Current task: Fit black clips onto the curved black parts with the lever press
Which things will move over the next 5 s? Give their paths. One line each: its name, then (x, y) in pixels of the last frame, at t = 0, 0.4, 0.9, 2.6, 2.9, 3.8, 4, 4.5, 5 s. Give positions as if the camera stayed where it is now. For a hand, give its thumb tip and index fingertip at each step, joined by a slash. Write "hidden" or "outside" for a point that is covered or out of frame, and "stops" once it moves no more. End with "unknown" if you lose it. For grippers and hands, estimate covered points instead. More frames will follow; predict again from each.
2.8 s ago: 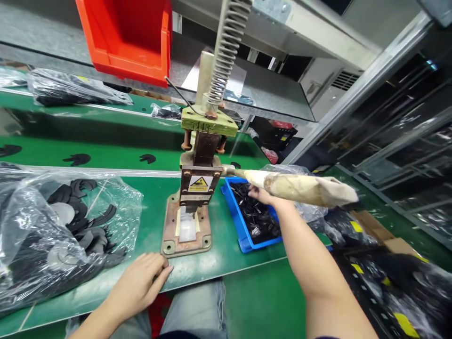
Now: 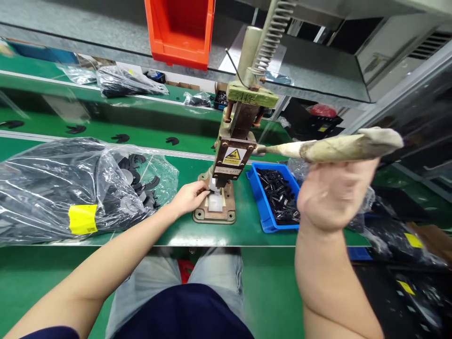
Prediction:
tape-wrapped press lever: (331, 148) (296, 182) (267, 192) stops
curved black part: hidden hidden hidden hidden hidden hidden (161, 179) (168, 179) (186, 177)
left hand: (208, 192)/(208, 193) (211, 192)/(215, 194) (183, 180)/(185, 177) (218, 189)/(210, 186) (218, 189)/(212, 186) unknown
right hand: (347, 178)/(335, 150) (293, 196)/(297, 204) (259, 223)/(263, 233) (260, 225)/(263, 233) (262, 224)/(264, 232) (262, 221)/(264, 231) (263, 222)/(264, 230) (260, 222)/(263, 231) (260, 223)/(262, 231)

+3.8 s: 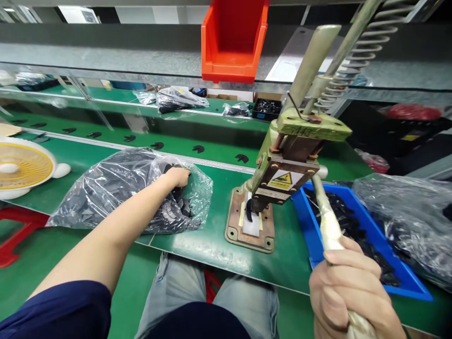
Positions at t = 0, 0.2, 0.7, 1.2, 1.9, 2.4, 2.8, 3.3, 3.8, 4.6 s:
tape-wrapped press lever: (333, 240) (332, 238) (331, 238) (329, 236) (329, 237) (331, 238) (332, 241) (430, 179) outside outside
curved black part: (249, 210) (249, 210) (249, 210) (249, 210) (249, 210) (249, 210) (249, 210) (248, 211) (245, 247) (244, 256)
curved black part: hidden (196, 190) (202, 191) (221, 193) (234, 209) (241, 209) (241, 209) (238, 209) (232, 240) (234, 250)
right hand: (326, 282)/(328, 297) (329, 285)/(328, 296) (321, 281)/(326, 297) (321, 284)/(326, 299) (322, 286)/(325, 298) (321, 283)/(327, 298) (327, 286)/(327, 297) (447, 238)/outside (237, 244)/(239, 241) (240, 257)/(237, 254)

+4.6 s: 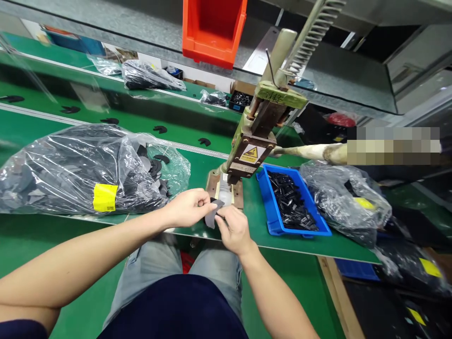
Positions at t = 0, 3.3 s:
right hand: (218, 218)/(215, 217) (276, 201)/(275, 204)

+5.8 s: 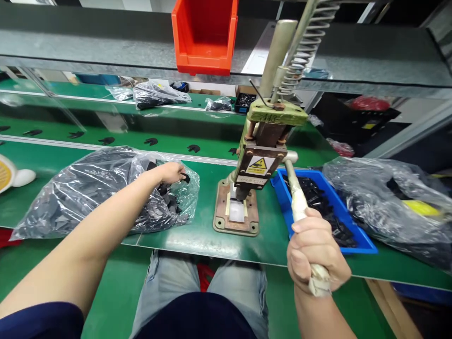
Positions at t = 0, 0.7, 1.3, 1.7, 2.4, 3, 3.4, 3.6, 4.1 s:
tape-wrapped press lever: (300, 209) (299, 211) (297, 211) (301, 208) (300, 208) (301, 209) (301, 210) (301, 211) (387, 148)
curved black part: (184, 177) (232, 196) (232, 201) stops
curved black part: hidden hidden hidden hidden (172, 169) (226, 196) (226, 197) (227, 197) (224, 203)
left hand: (186, 179)/(183, 178) (237, 199)/(227, 200) (239, 201)/(232, 201) (225, 195)/(224, 196) (170, 178)/(166, 173) (231, 195)/(224, 197) (233, 198)/(228, 197) (233, 198)/(227, 197) (232, 195)/(223, 198)
right hand: (291, 248)/(296, 259) (293, 251)/(295, 259) (291, 252)/(293, 259) (291, 244)/(298, 257) (292, 244)/(297, 257) (292, 245)/(297, 258) (294, 245)/(297, 259) (296, 247)/(299, 259) (378, 180)/(436, 125)

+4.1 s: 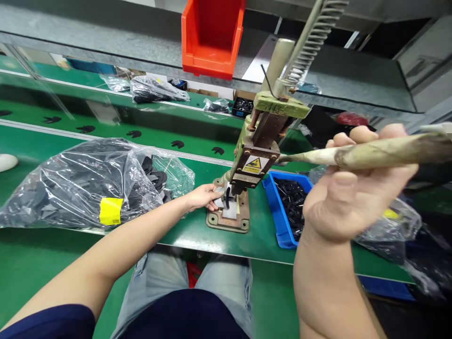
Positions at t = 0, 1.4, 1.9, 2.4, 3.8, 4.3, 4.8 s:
tape-wrapped press lever: (360, 155) (372, 169) stops
curved black part: (227, 197) (230, 238) hidden hidden hidden hidden hidden
curved black part: (219, 200) (220, 234) hidden hidden hidden hidden hidden
small black clip: hidden hidden hidden hidden (309, 215) (277, 246) (232, 234)
left hand: (227, 193)/(218, 195) (226, 228)/(221, 229) (207, 236)/(202, 240) (207, 238)/(201, 243) (208, 239)/(199, 242) (206, 241)/(199, 242) (219, 243)/(222, 231)
right hand: (351, 178)/(393, 139) (234, 237)/(232, 233) unknown

